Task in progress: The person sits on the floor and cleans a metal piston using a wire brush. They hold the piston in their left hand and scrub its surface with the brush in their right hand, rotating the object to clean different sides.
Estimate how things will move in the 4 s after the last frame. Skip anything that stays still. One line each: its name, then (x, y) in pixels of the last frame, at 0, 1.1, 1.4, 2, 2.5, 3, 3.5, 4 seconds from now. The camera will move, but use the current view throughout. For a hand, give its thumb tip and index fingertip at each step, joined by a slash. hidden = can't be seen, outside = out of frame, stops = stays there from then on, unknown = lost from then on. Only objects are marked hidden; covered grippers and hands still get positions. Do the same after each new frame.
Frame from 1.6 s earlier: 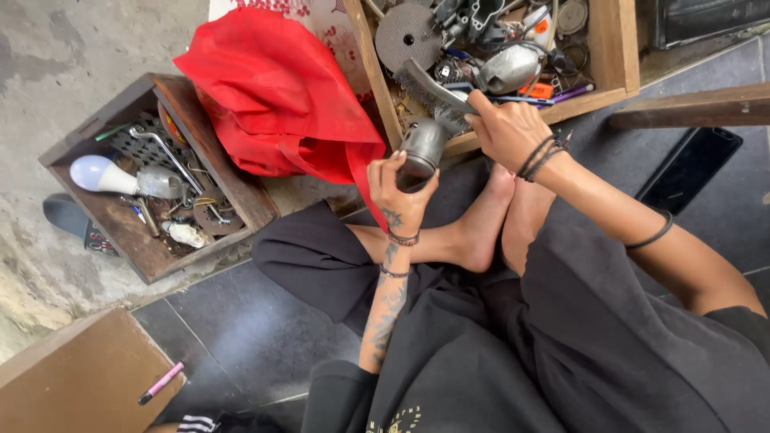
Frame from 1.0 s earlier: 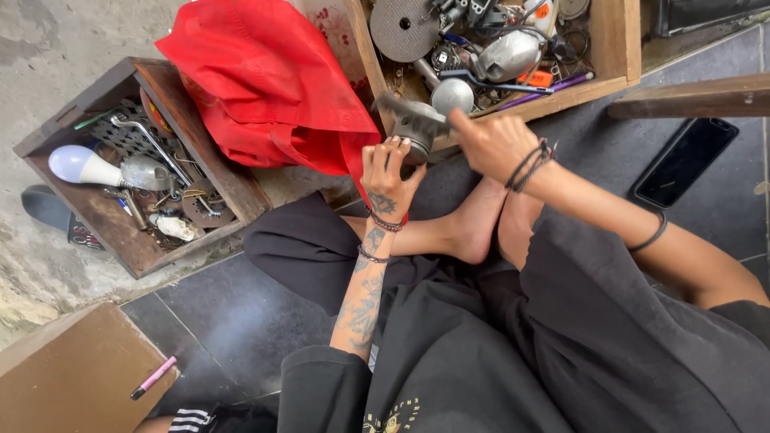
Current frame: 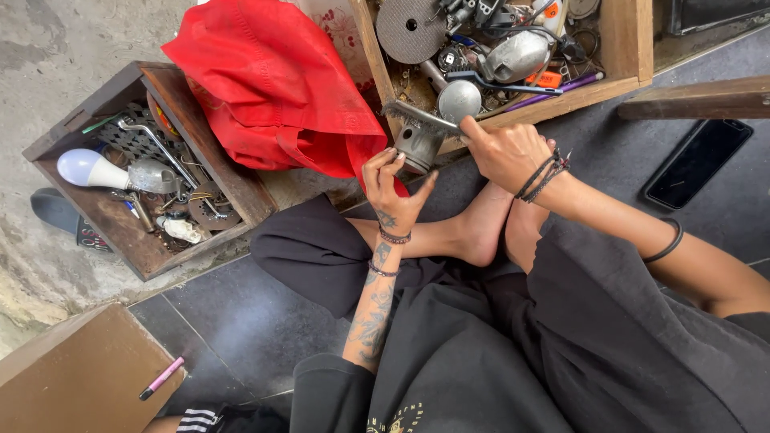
wire brush with red handle: (443, 124) (430, 139) (426, 123) (428, 122) (414, 109) (416, 95) (415, 106) (413, 99)
left hand: (436, 166)/(406, 156) (435, 151)/(405, 147) (437, 153)/(406, 142) (435, 155)/(407, 142) (435, 155)/(407, 141) (436, 157)/(418, 135) (435, 160)/(415, 143) (437, 157)/(413, 152)
right hand: (472, 136)/(475, 131) (460, 149)/(458, 137) (456, 139)/(454, 125) (454, 138)/(457, 125) (440, 123)/(439, 108) (442, 105)/(449, 91) (442, 116)/(442, 99) (441, 113)/(434, 89)

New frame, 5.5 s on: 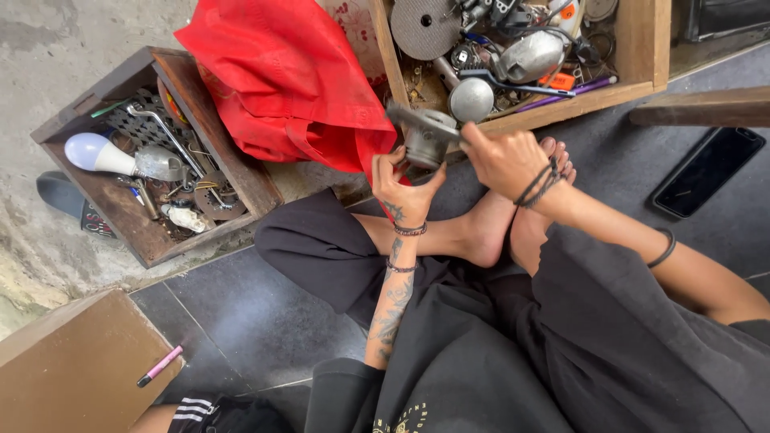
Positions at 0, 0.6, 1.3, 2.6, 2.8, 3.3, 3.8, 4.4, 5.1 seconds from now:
wire brush with red handle: (443, 129) (458, 120) (460, 104) (453, 108) (453, 107) (458, 124) (478, 98) (472, 105) (485, 83)
right hand: (471, 145)/(471, 135) (476, 142)/(484, 130) (491, 121)/(487, 102) (482, 128)/(478, 109) (485, 129)/(480, 109) (489, 129)/(491, 111) (494, 113)/(499, 100) (488, 125)/(497, 115) (496, 108)/(502, 100)

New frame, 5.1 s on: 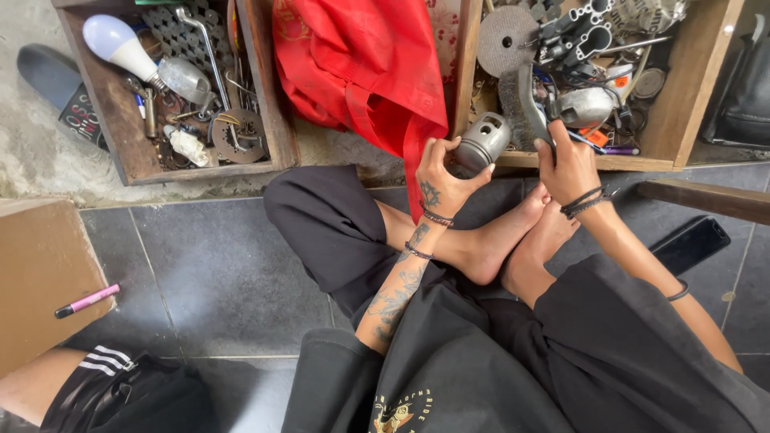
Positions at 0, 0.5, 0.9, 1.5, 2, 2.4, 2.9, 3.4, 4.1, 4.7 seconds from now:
wire brush with red handle: (535, 118) (548, 111) (655, 85) (584, 101) (545, 118) (502, 133) (529, 150) (514, 130) (510, 130) (525, 115)
right hand: (538, 143)/(545, 138) (557, 142)/(547, 143) (627, 122)/(639, 98) (581, 137)/(588, 113) (555, 155)/(553, 134) (527, 162)/(520, 135) (551, 184)/(544, 159) (529, 165)/(520, 135) (530, 167)/(519, 138) (536, 154)/(530, 125)

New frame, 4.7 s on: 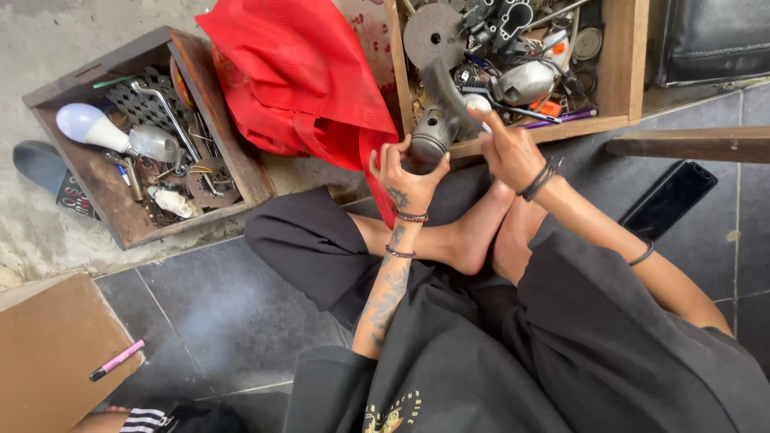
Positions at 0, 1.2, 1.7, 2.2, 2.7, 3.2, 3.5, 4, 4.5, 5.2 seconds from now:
wire brush with red handle: (460, 105) (463, 95) (515, 89) (480, 90) (506, 50) (534, 6) stops
blue toothbrush: (517, 109) (517, 109) (517, 109) (517, 109) (517, 109) (517, 109) (490, 100) (490, 93) (498, 77) (483, 126)
left hand: (455, 151)/(414, 146) (451, 154)/(414, 141) (447, 159)/(411, 147) (445, 165)/(412, 148) (444, 168)/(411, 147) (445, 166)/(412, 150) (444, 165)/(410, 148) (444, 163)/(410, 148) (443, 165)/(409, 145) (454, 161)/(419, 134)
right hand: (484, 138)/(470, 113) (484, 127)/(472, 93) (534, 129)/(520, 96) (505, 122)/(495, 96) unknown

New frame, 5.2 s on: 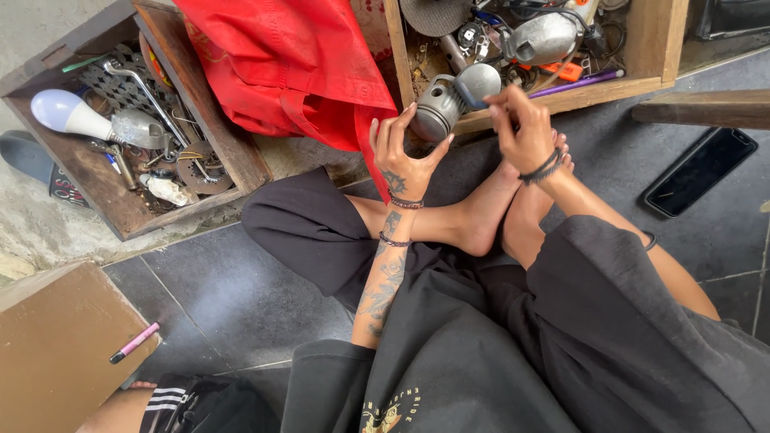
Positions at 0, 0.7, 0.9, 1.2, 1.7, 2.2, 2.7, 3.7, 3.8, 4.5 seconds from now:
metal piston: (439, 108) (434, 100) (440, 110) (435, 101) (423, 93) (442, 95) (450, 99) (452, 118) (451, 122) (447, 108)
blue toothbrush: (484, 102) (504, 94) (519, 91) (542, 99) (492, 185) (509, 132) (495, 133) (479, 104) (462, 129) (486, 140)
left hand: (456, 132)/(416, 103) (452, 131)/(408, 110) (452, 137)/(412, 118) (443, 125)/(410, 115) (422, 114)/(405, 112) (442, 128)/(428, 106) (438, 131)/(448, 119) (456, 152)/(451, 149) (457, 150)/(451, 147) (438, 131)/(438, 125)
right hand: (492, 109)/(484, 103) (503, 101)/(499, 96) (504, 101)/(499, 94) (512, 86)/(507, 79) (480, 118)/(479, 107) (500, 93)/(497, 84) (498, 84)/(498, 77) (483, 67)/(488, 67) (467, 85)/(469, 82) (500, 89)/(498, 84)

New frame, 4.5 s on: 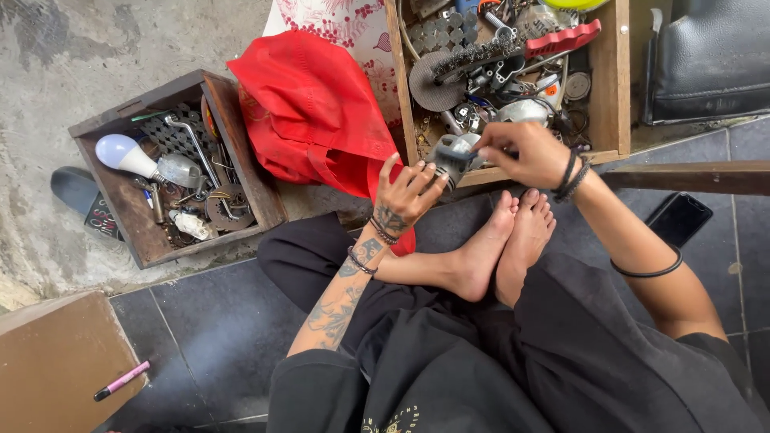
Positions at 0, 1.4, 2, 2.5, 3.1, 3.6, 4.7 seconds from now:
blue toothbrush: (467, 154) (487, 149) (469, 181) (505, 135) (493, 157) (500, 142) (474, 178)
left hand: (441, 179)/(441, 174) (422, 162)/(430, 179) (411, 163)/(440, 176) (407, 168)/(440, 175) (411, 170)/(440, 174) (418, 176)/(433, 175) (443, 178)/(415, 169)
right hand: (492, 148)/(490, 145) (492, 163)/(490, 155) (482, 179)/(483, 173) (508, 151)/(507, 140) (501, 163)/(499, 153) (508, 155)/(504, 146) (485, 178)/(485, 172)

